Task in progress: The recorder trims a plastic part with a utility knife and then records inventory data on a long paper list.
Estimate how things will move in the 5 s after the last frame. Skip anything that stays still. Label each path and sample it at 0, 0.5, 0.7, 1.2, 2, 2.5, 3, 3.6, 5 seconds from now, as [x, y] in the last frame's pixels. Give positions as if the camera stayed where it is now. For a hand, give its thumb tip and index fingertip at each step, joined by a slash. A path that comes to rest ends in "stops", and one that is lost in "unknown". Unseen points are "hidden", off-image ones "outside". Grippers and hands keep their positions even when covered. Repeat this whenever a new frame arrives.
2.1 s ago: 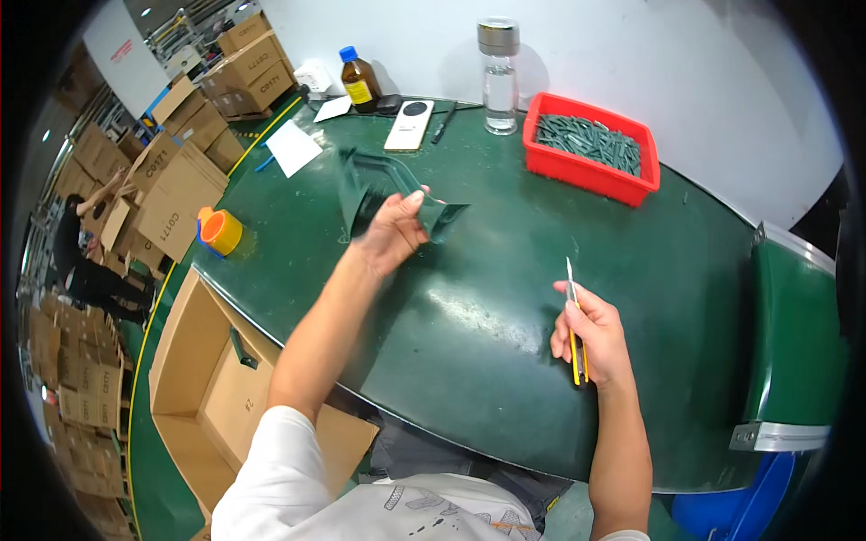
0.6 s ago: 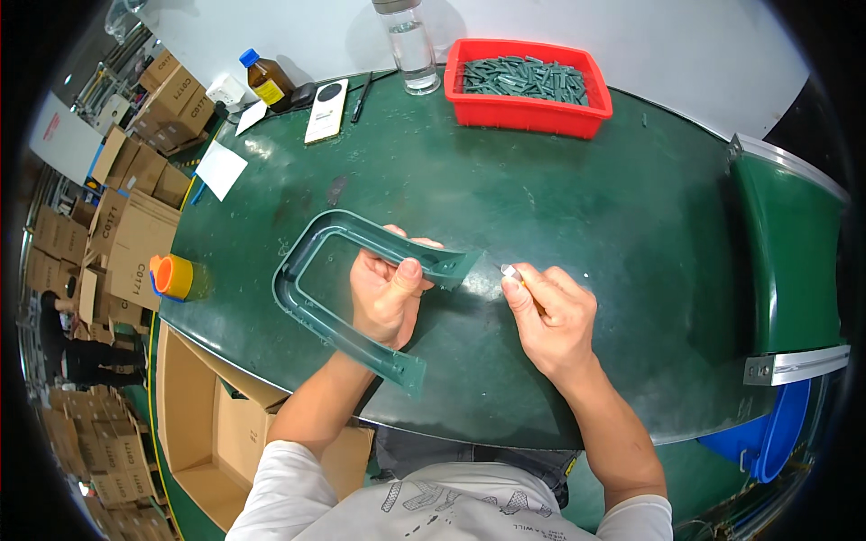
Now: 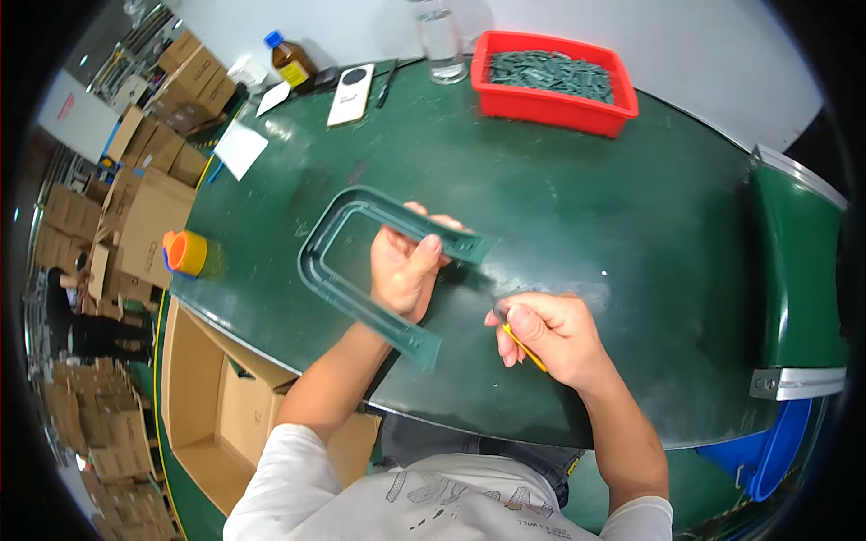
green U-shaped plastic handle: [326, 227] [325, 236] [326, 237] [322, 229] [542, 317] [479, 354] [490, 350] [465, 353] [407, 205]
yellow utility knife: [521, 342] [498, 345] [497, 345] [538, 363] [571, 290] [509, 308] [520, 305] [510, 317] [589, 269]
left hand: [436, 240]/[427, 213] [440, 231]/[425, 208] [440, 230]/[426, 208] [431, 219]/[419, 201] [446, 242]/[465, 204] [394, 225]/[406, 252] [403, 229]/[416, 251] [436, 260]/[435, 268] [483, 250]/[468, 213]
right hand: [511, 303]/[492, 328] [467, 337]/[482, 354] [466, 337]/[481, 353] [441, 407]/[463, 404] [527, 279]/[536, 259] [463, 310]/[469, 289] [478, 290]/[479, 287] [482, 327]/[500, 339] [559, 229]/[560, 253]

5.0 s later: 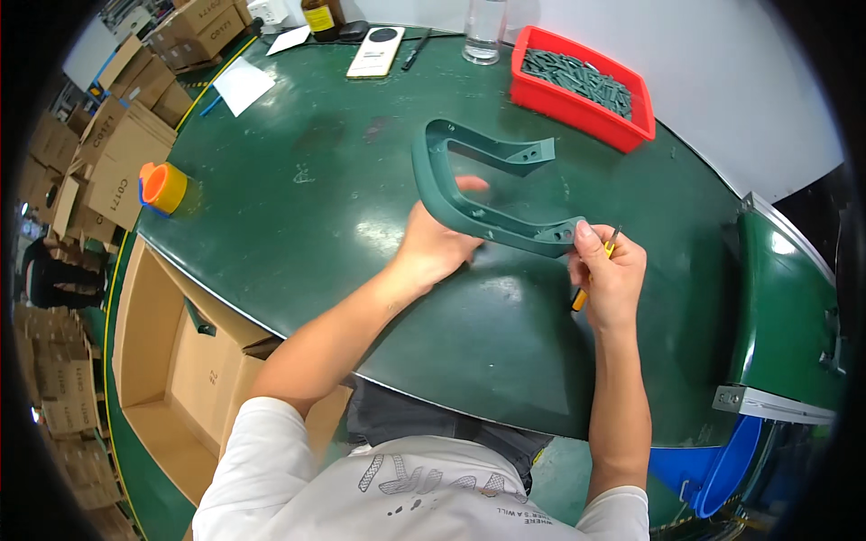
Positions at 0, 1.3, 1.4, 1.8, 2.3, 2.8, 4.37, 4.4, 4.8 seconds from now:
green U-shaped plastic handle: [429, 169] [461, 170] [465, 173] [474, 200] [478, 203] [476, 200] [494, 101] [436, 95] [158, 301]
yellow utility knife: [599, 265] [529, 294] [530, 292] [552, 290] [561, 282] [560, 282] [584, 290] [579, 284] [570, 274]
left hand: [495, 229]/[484, 190] [460, 189]/[463, 195] [464, 191]/[466, 198] [479, 215]/[484, 226] [481, 224]/[487, 231] [480, 221]/[484, 230] [425, 197]/[425, 182] [399, 164]/[396, 160] [170, 342]/[169, 345]
right hand: [580, 222]/[573, 245] [508, 278]/[512, 287] [509, 278]/[510, 287] [531, 271]/[527, 279] [540, 265]/[537, 283] [539, 269]/[542, 293] [577, 225]/[570, 228] [586, 224]/[578, 226] [587, 216]/[578, 218]

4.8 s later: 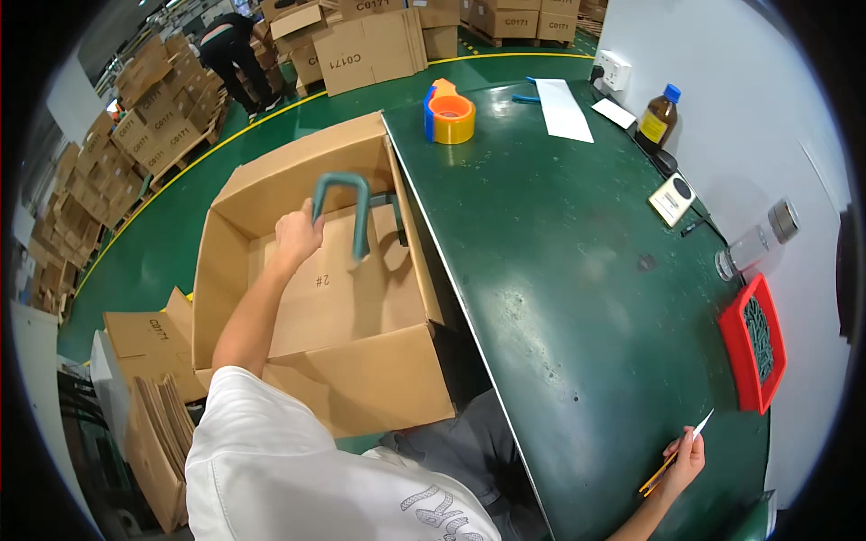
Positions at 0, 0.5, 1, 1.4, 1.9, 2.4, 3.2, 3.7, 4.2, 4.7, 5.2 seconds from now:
green U-shaped plastic handle: [342, 180] [371, 264] [377, 240] [366, 249] stops
yellow utility knife: [670, 461] [668, 458] [690, 447] [723, 437] [648, 488] stops
long paper list: [563, 110] [563, 110] [563, 110] [563, 110] [563, 110] [560, 108] [581, 259] [566, 263] [618, 316] [574, 328] [561, 304]
left hand: [318, 218]/[315, 219] [378, 236]/[388, 222] [372, 242]/[380, 230] [457, 241]/[476, 239] [551, 194]/[554, 183] [558, 140]/[552, 126] [558, 296]/[555, 230] [547, 279]/[547, 246] [601, 310]/[601, 305] [606, 215]/[604, 213] [555, 162]/[554, 161]
right hand: [691, 430]/[684, 427] [693, 434]/[687, 431] [688, 419]/[686, 426] [704, 423]/[709, 416] [689, 472]/[705, 462] [668, 498]/[676, 487] [550, 395]/[568, 367] [552, 382]/[575, 357] [563, 382]/[619, 340] [559, 385]/[587, 345] [577, 407]/[611, 358]

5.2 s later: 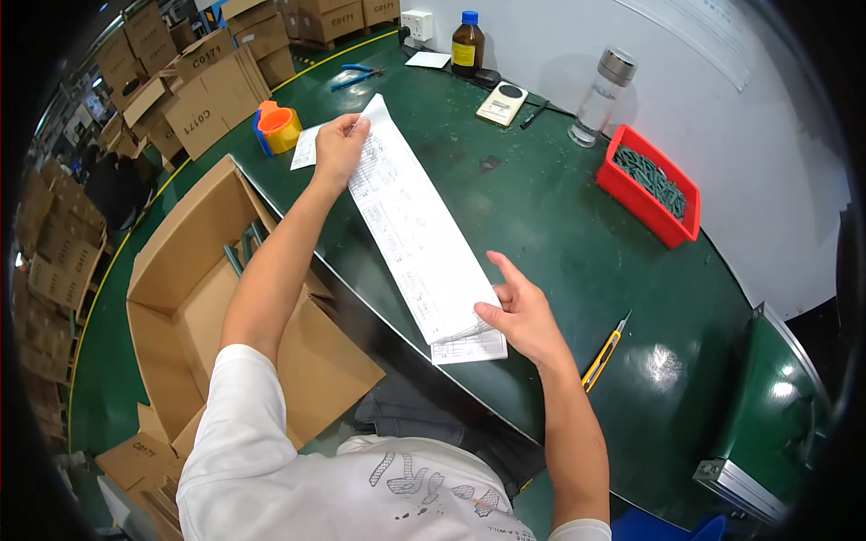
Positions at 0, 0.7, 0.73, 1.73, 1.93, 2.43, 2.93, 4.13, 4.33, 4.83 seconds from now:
long paper list: [413, 230] [423, 261] [424, 261] [447, 237] [457, 214] [434, 184] [452, 196] [422, 194] stops
black pen: [533, 115] [533, 115] [533, 115] [533, 115] [533, 115] [533, 115] [533, 115] [508, 154] [506, 169] [496, 150]
left hand: [368, 122]/[370, 122] [374, 113]/[368, 110] [375, 113]/[369, 110] [383, 138]/[377, 131] [374, 112]/[366, 106] [440, 151]/[437, 148] [428, 152]/[430, 149] [420, 151]/[428, 145] [420, 150]/[429, 145] [428, 149]/[434, 145]
right hand: [475, 310]/[489, 255] [509, 388]/[513, 328] [509, 389]/[515, 330] [562, 401]/[563, 378] [566, 404]/[569, 380] [554, 351]/[553, 332] [575, 306]/[576, 288] [532, 143]/[522, 152] [532, 148]/[518, 157] [532, 114]/[509, 126]

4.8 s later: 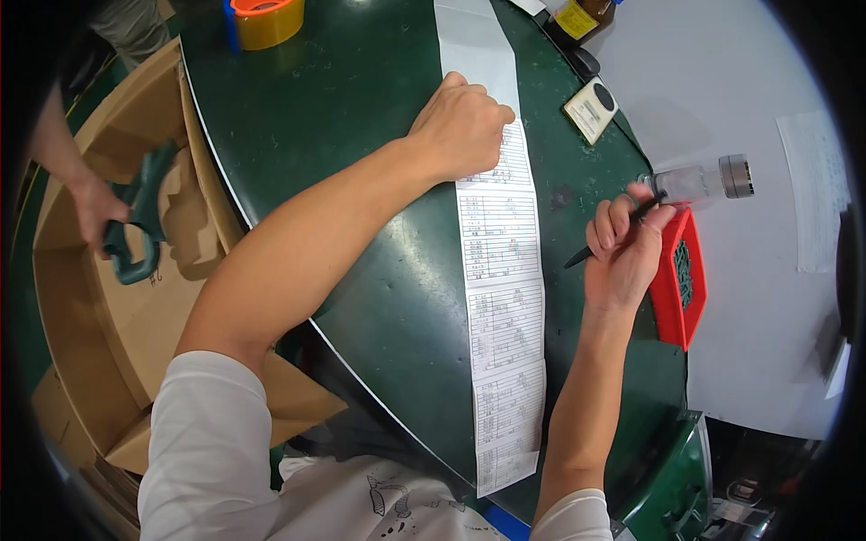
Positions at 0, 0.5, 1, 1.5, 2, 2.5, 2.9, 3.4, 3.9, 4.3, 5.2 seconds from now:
black pen: [617, 230] [617, 237] [577, 212] [564, 246] [569, 248] [567, 250] [561, 251] [560, 251] [560, 254] [559, 251] [567, 249]
left hand: [491, 128]/[500, 125] [497, 128]/[504, 124] [503, 157]/[509, 150] stops
right hand: [669, 203]/[635, 191] [678, 204]/[638, 190] [643, 203]/[568, 209] [545, 201]/[517, 218] [551, 201]/[522, 213] [542, 204]/[519, 227] [536, 205]/[517, 228] [532, 207]/[513, 228] [527, 211]/[510, 228] [529, 208]/[513, 224] [538, 206]/[519, 221]

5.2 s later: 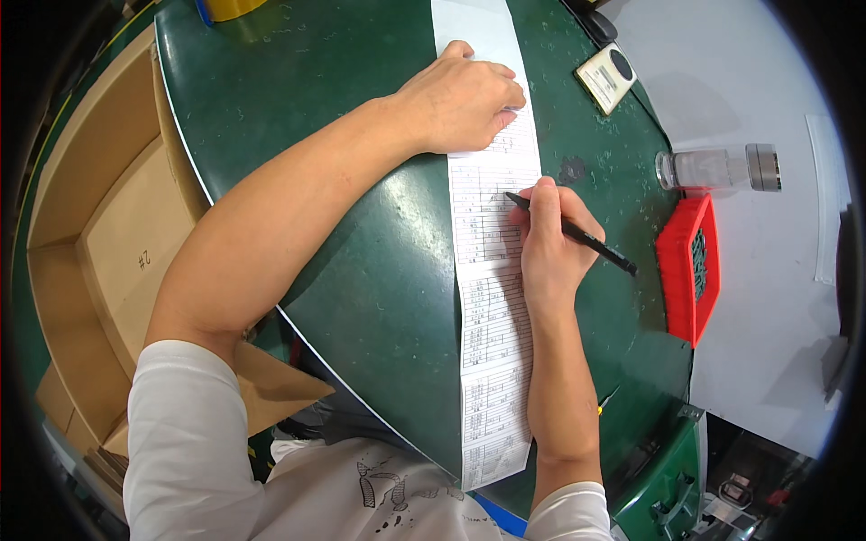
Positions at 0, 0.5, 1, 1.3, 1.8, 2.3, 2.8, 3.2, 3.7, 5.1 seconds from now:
black pen: [572, 231] [572, 233] [571, 238] [573, 236] [577, 232] [580, 233] [583, 235] [592, 236] [579, 243] [582, 240]
right hand: [541, 178]/[519, 195] [540, 183]/[519, 201] [541, 181]/[519, 201] [544, 183]/[523, 201] [547, 180]/[527, 199] [550, 181]/[528, 200] [554, 182]/[532, 202] [568, 180]/[544, 194] [553, 187]/[527, 206] [559, 189]/[531, 209]

